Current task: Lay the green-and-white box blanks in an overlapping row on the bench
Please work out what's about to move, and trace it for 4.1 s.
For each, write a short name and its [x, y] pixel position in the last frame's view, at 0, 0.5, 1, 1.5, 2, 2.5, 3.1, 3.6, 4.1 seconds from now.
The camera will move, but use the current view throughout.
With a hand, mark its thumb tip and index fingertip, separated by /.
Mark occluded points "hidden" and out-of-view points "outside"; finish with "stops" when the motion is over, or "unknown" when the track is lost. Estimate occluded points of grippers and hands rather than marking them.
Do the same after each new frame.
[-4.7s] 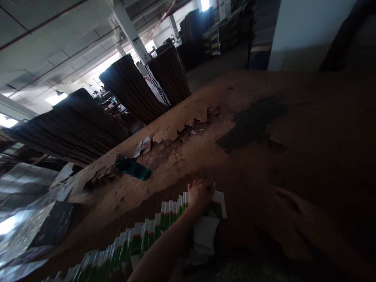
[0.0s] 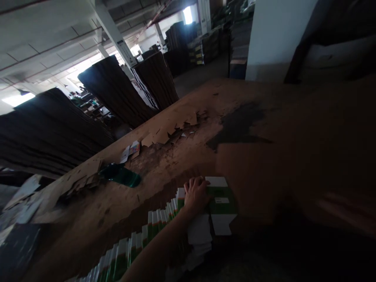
green-and-white box blank: [221, 205] [199, 208] [205, 221] [204, 228] [207, 223] hidden hidden hidden hidden
green-and-white box blank: hidden hidden [238, 205] [225, 211] [231, 207] [208, 219] [206, 226] hidden hidden
green-and-white box blank: hidden hidden hidden hidden hidden [268, 205] [228, 208] [216, 204] [209, 214]
left hand: [211, 193]/[209, 183] [199, 173]/[199, 178] [204, 190]/[204, 192] [212, 195]/[208, 187] [214, 187]/[210, 174] [207, 189]/[207, 192] [216, 194]/[210, 190] [207, 177]/[204, 171] [209, 185]/[209, 187]

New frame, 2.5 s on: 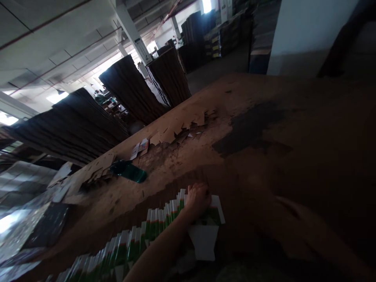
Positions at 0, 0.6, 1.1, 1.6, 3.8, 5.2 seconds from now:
green-and-white box blank: [275, 219] [229, 216] [214, 210] [208, 218] hidden hidden
green-and-white box blank: hidden hidden hidden [257, 216] [199, 215] [209, 220]
left hand: [209, 193]/[209, 196] [217, 199]/[212, 194] [209, 181]/[207, 174] [211, 189]/[211, 191] [204, 186]/[205, 187] [224, 199]/[222, 182]
right hand: [276, 205]/[268, 197] [244, 221]/[234, 207] [227, 213]/[228, 224] [258, 208]/[250, 201] unknown

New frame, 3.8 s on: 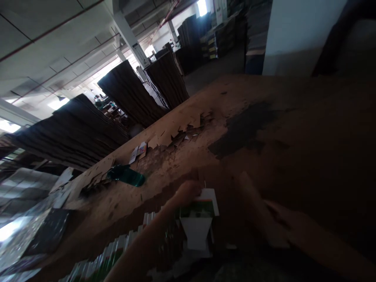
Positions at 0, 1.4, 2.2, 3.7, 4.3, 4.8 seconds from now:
green-and-white box blank: [199, 217] [209, 222] hidden hidden hidden hidden
green-and-white box blank: hidden [233, 211] [212, 217] hidden hidden hidden
green-and-white box blank: hidden hidden [249, 205] [211, 216] [208, 223] hidden
green-and-white box blank: hidden hidden hidden [259, 204] [233, 209] [216, 212]
left hand: [203, 187]/[205, 189] [223, 200]/[221, 184] [212, 188]/[212, 190] [211, 188]/[211, 188] [223, 198]/[218, 181] [212, 186]/[208, 182]

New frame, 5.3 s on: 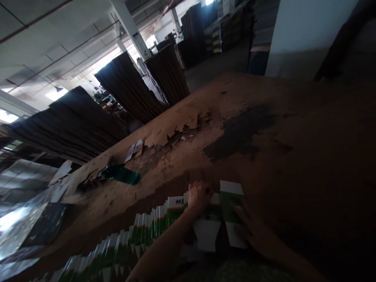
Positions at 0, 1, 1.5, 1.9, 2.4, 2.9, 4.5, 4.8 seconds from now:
green-and-white box blank: [234, 213] [211, 217] [209, 224] [210, 230] [208, 227] hidden hidden hidden
green-and-white box blank: hidden hidden [233, 215] [232, 215] [237, 211] [213, 222] hidden hidden
left hand: [211, 190]/[212, 192] [212, 188]/[208, 182] [211, 191]/[212, 194] [222, 201]/[219, 187] [215, 186]/[212, 177] [213, 192]/[213, 194] stops
right hand: [236, 220]/[232, 203] [236, 220]/[237, 229] [235, 223]/[230, 206] [238, 221]/[229, 205] [245, 213]/[238, 207] unknown

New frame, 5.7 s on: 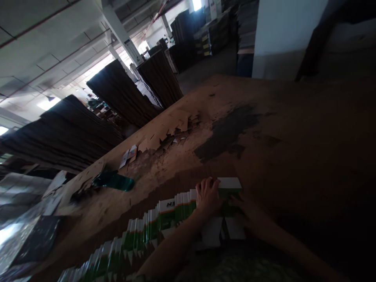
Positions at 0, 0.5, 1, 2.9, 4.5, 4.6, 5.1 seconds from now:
green-and-white box blank: [232, 207] [216, 204] [212, 215] hidden hidden hidden hidden
green-and-white box blank: hidden hidden hidden [272, 207] [211, 211] [211, 212] [210, 219]
green-and-white box blank: hidden hidden hidden hidden [275, 204] [240, 201] [233, 206]
left hand: [223, 196]/[218, 181] [212, 177]/[209, 171] [211, 186]/[212, 187] [210, 184]/[212, 184] [212, 184]/[213, 185] [212, 184]/[213, 186] [225, 193]/[220, 178]
right hand: [237, 211]/[231, 196] [231, 206]/[231, 212] unknown

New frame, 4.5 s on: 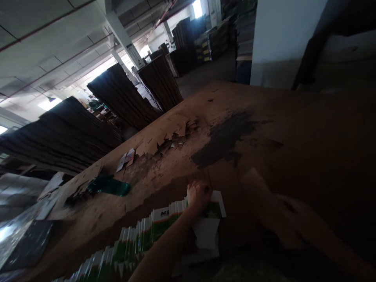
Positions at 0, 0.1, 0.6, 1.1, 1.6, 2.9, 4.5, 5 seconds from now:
green-and-white box blank: [208, 219] [207, 219] [207, 227] [203, 222] hidden hidden hidden hidden
green-and-white box blank: [270, 210] [236, 207] [229, 212] [233, 205] [200, 219] [206, 227] [203, 235] hidden
green-and-white box blank: hidden hidden hidden hidden hidden [268, 212] [227, 225] [214, 223]
left hand: [208, 190]/[210, 191] [208, 190]/[210, 192] [221, 199]/[216, 183] [212, 181]/[209, 172] [200, 176]/[203, 178] [204, 197]/[203, 186] [207, 198]/[211, 197] [214, 189]/[212, 188]
right hand: [269, 200]/[259, 195] [247, 210]/[238, 199] [243, 218]/[232, 204] [238, 209]/[234, 208] [219, 241]/[214, 202] [264, 202]/[263, 194] [247, 177]/[228, 167] [249, 222]/[243, 217]

